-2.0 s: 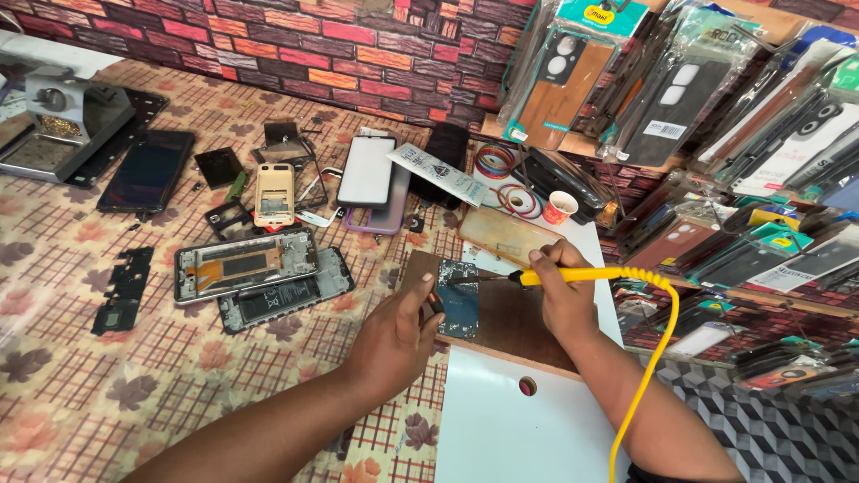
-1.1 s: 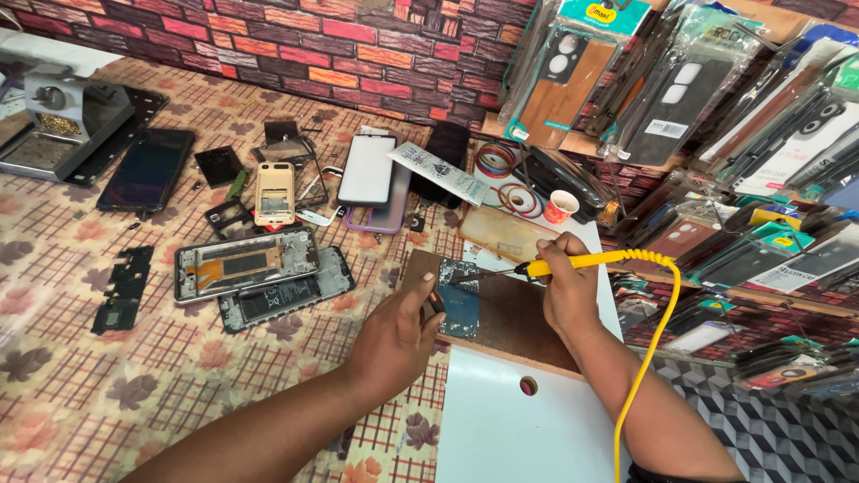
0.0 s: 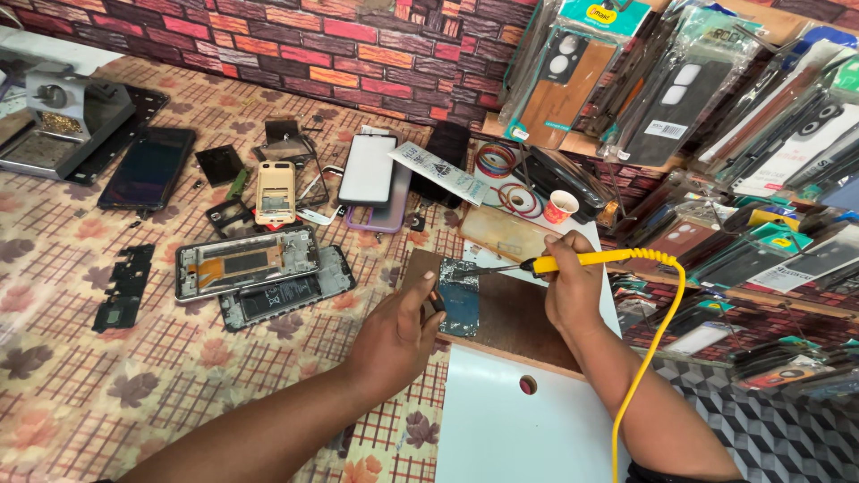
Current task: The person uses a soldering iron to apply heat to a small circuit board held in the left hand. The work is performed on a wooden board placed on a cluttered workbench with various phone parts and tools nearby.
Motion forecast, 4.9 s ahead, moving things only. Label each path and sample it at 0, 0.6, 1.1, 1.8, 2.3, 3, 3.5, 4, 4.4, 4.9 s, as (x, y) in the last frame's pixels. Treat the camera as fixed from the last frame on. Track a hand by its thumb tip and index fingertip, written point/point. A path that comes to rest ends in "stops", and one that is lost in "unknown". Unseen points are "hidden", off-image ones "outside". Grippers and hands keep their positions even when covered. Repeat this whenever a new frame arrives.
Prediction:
yellow soldering iron: (550, 264) (545, 269) (537, 282) (556, 261) (550, 267) (535, 290) (565, 261) (557, 262) (551, 271) (570, 258)
right hand: (553, 240)/(562, 261) (547, 244)/(559, 264) (536, 263)/(553, 281) (560, 239)/(569, 259) (553, 243)/(561, 261) (532, 271)/(551, 288) (569, 238)/(576, 254) (559, 240)/(566, 257) (553, 246)/(566, 265) (576, 236)/(585, 254)

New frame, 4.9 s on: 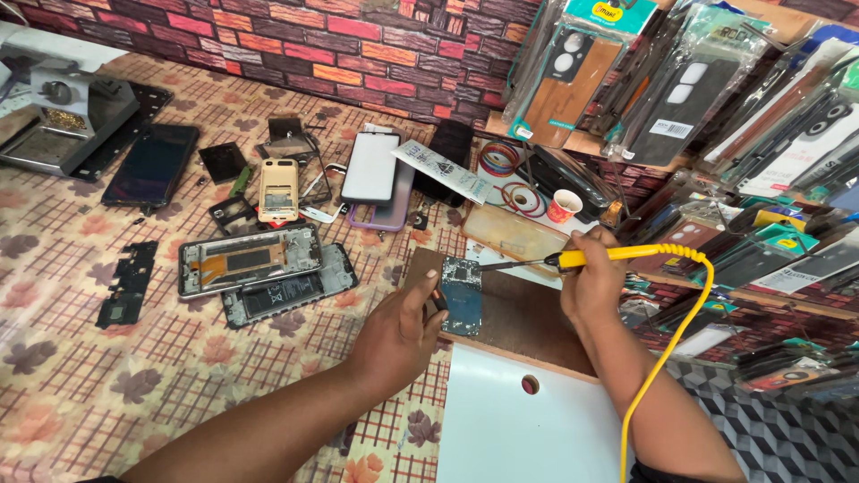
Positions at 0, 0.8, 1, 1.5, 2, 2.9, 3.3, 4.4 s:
yellow soldering iron: (574, 258) (562, 261) (561, 263) (548, 283) (569, 261) stops
right hand: (581, 236)/(589, 254) (565, 239)/(572, 254) (563, 239)/(571, 255) (546, 265)/(566, 284) (574, 239)/(580, 254) (564, 240)/(578, 259) stops

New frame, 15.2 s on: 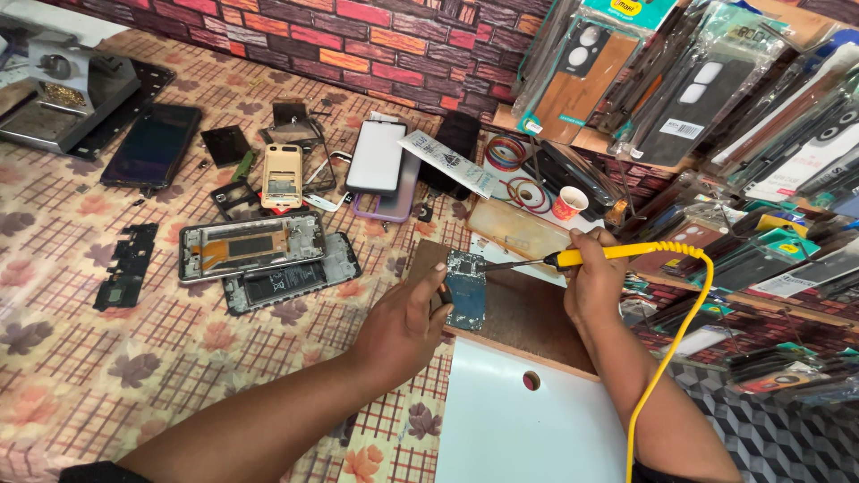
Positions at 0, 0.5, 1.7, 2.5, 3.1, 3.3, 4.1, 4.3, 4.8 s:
yellow soldering iron: (573, 258) (570, 259) (568, 257) (566, 261) (572, 258) (572, 256) (566, 264) (561, 272) (574, 259)
right hand: (578, 233)/(584, 254) (575, 236)/(585, 257) (573, 232)/(580, 253) (571, 237)/(578, 257) (577, 233)/(584, 254) (576, 233)/(584, 255) (570, 238)/(579, 262) (563, 248)/(576, 272) (583, 234)/(590, 256)

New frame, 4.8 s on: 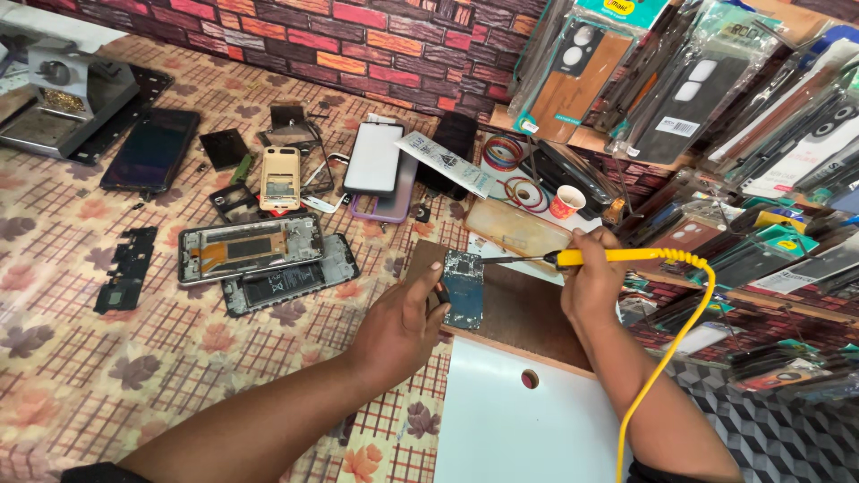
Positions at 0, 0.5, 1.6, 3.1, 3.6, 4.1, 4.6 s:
yellow soldering iron: (572, 258) (565, 262) (557, 270) (561, 267) (564, 262) (559, 269) (555, 274)
right hand: (581, 233)/(588, 255) (570, 238)/(579, 261) (561, 247)/(573, 270) (565, 242)/(575, 266) (571, 237)/(581, 263) (563, 245)/(573, 269) (559, 252)/(571, 275)

